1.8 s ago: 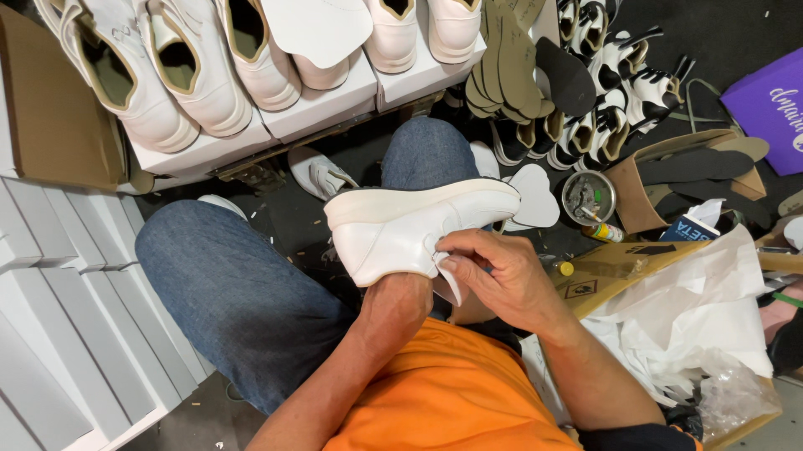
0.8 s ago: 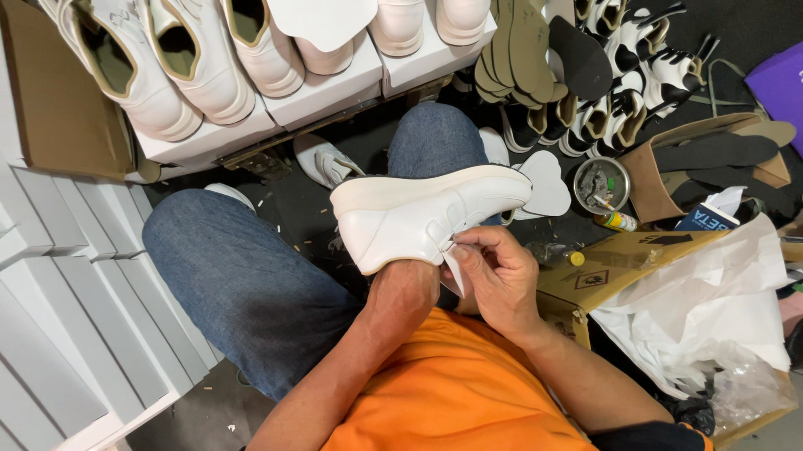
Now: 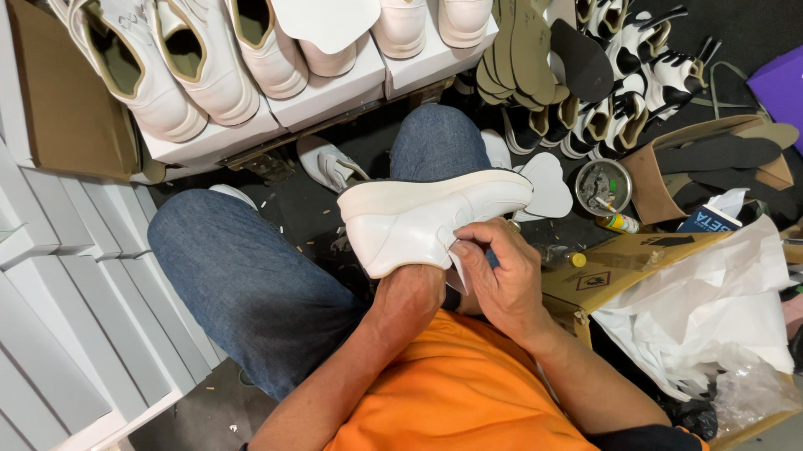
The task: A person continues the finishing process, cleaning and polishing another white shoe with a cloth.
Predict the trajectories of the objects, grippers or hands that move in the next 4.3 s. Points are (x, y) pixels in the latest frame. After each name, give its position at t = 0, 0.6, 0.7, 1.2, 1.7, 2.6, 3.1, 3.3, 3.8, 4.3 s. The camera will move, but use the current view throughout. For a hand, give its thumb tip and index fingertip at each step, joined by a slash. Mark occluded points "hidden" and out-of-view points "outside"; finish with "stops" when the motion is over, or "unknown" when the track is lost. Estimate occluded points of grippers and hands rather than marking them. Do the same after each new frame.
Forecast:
white velcro sneaker: (427, 218) (426, 217) (426, 214) (410, 220) (459, 201) (460, 200) (439, 219) (438, 219) (305, 184) (249, 209)
left hand: (446, 271)/(440, 270) (450, 269)/(444, 262) (445, 274)/(440, 270) (418, 277)/(422, 283) (423, 241)/(400, 243) (413, 234)/(398, 246) (429, 246)/(418, 241) (389, 237)/(390, 227) (264, 209)/(246, 268) (222, 250)/(218, 241)
right hand: (460, 245)/(460, 235) (459, 260)/(458, 254) (455, 258)/(456, 254) (450, 213)/(457, 209) (444, 270)/(450, 273) (514, 225)/(566, 173) (478, 223)/(478, 213) (490, 224)/(485, 201) (474, 243)/(481, 199) (503, 230)/(508, 219)

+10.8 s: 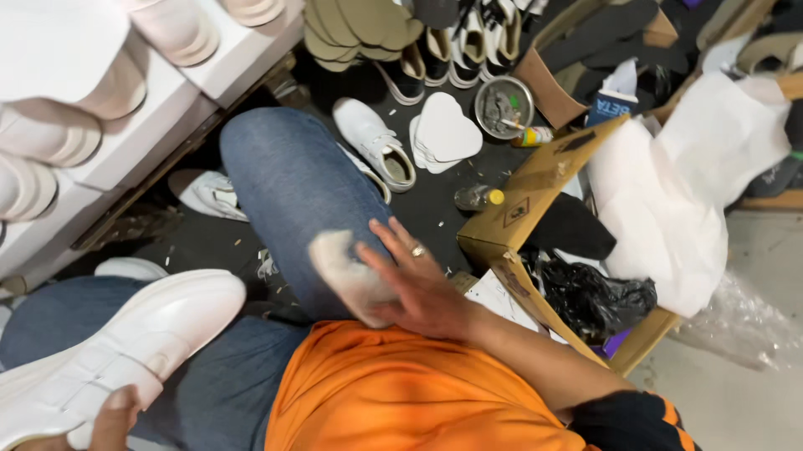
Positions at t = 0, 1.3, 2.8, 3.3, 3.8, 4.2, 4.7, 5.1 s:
white velcro sneaker: (119, 351) (106, 427) (302, 219) (303, 237) (321, 247) (320, 253) (371, 201) (309, 209)
stained cream polishing cloth: (351, 276) (351, 276) (288, 226) (282, 244) (269, 276) (237, 311) (224, 364) (376, 173)
left hand: (131, 406)/(120, 409) (85, 447)/outside (261, 268)/(277, 292) (319, 289)/(316, 305) (351, 321)/(358, 310) (352, 310)/(354, 278) (381, 292)/(383, 288) (278, 273)/(279, 293)
right hand: (376, 311)/(369, 249) (420, 191)/(435, 145) (328, 234)/(306, 228) (316, 223)/(293, 222) (288, 264)/(282, 262) (265, 301)/(247, 299) (235, 348)/(236, 368) (382, 146)/(373, 148)

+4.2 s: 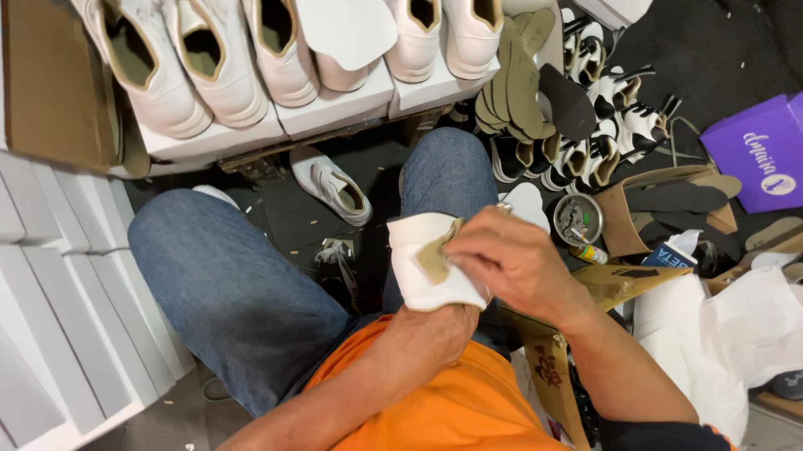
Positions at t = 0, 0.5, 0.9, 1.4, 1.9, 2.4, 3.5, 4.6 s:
white velcro sneaker: (427, 261) (465, 243) (455, 216) (494, 212) (471, 214) (460, 196) (380, 200) (363, 166)
stained cream polishing cloth: (434, 261) (407, 294) (557, 215) (470, 248) (447, 300) (432, 300) (425, 303) (482, 254)
left hand: (457, 314)/(470, 289) (447, 320)/(449, 317) (414, 256)/(405, 272) (434, 235)/(426, 243) (424, 231)/(411, 233) (395, 226)/(399, 224) (389, 217)/(383, 207) (341, 212)/(326, 206)
right hand: (448, 265)/(441, 256) (419, 287)/(416, 301) (562, 200)/(557, 198) (464, 264)/(462, 260) (448, 281)/(443, 275) (449, 291)/(439, 290) (434, 292)/(428, 270) (495, 260)/(498, 245)

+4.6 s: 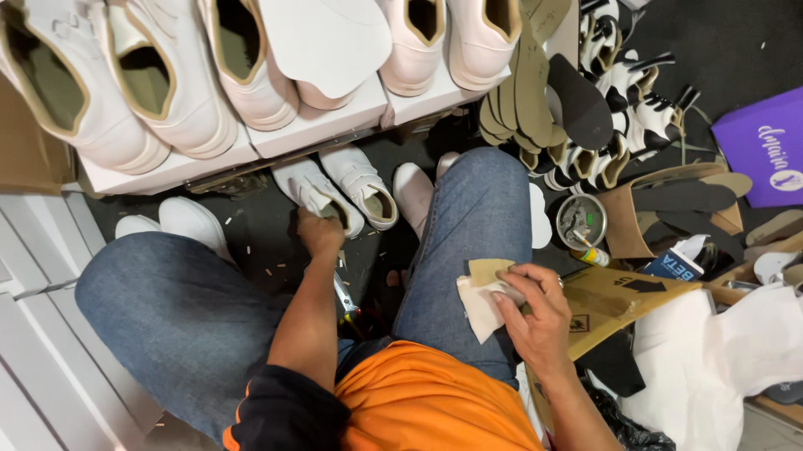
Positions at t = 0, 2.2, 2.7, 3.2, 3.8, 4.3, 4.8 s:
white velcro sneaker: (316, 195) hidden hidden (173, 348) stops
stained cream polishing cloth: (487, 296) (484, 312) stops
white heart-shaped card insert: (538, 215) (522, 202) (522, 207) (609, 188) (360, 301) (390, 333) (373, 347)
right hand: (501, 297)/(505, 280) (514, 236)/(519, 216) (553, 221)/(554, 216) (620, 206)/(625, 202) (426, 321)/(435, 270) (410, 336)/(406, 305) (380, 417)/(390, 280)

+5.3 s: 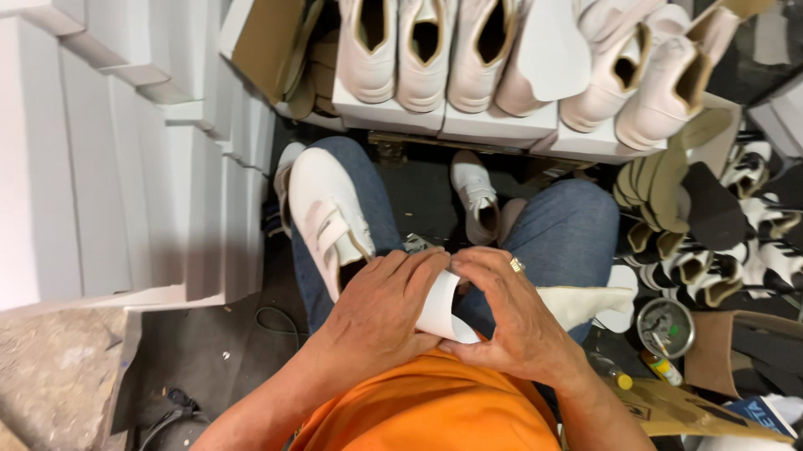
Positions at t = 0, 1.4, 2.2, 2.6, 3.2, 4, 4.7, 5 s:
white velcro sneaker: (329, 223) (334, 209) (335, 212) (337, 211) (343, 216) (380, 239) (377, 235) (373, 238)
white heart-shaped card insert: (442, 307) (385, 261) hidden hidden hidden hidden hidden hidden
left hand: (441, 342)/(449, 265) (361, 238)/(368, 222) (365, 243)/(369, 222) (384, 255)/(374, 216) (344, 274)/(367, 255) (369, 272)/(389, 239) (332, 263)/(375, 234) (346, 284)/(343, 265)
right hand: (440, 350)/(458, 272) (375, 283)/(388, 240) (370, 333)/(364, 268) (357, 316)/(372, 275) (387, 263)/(377, 247) (432, 305)/(423, 283) (422, 279)/(414, 266) (498, 291)/(494, 278)

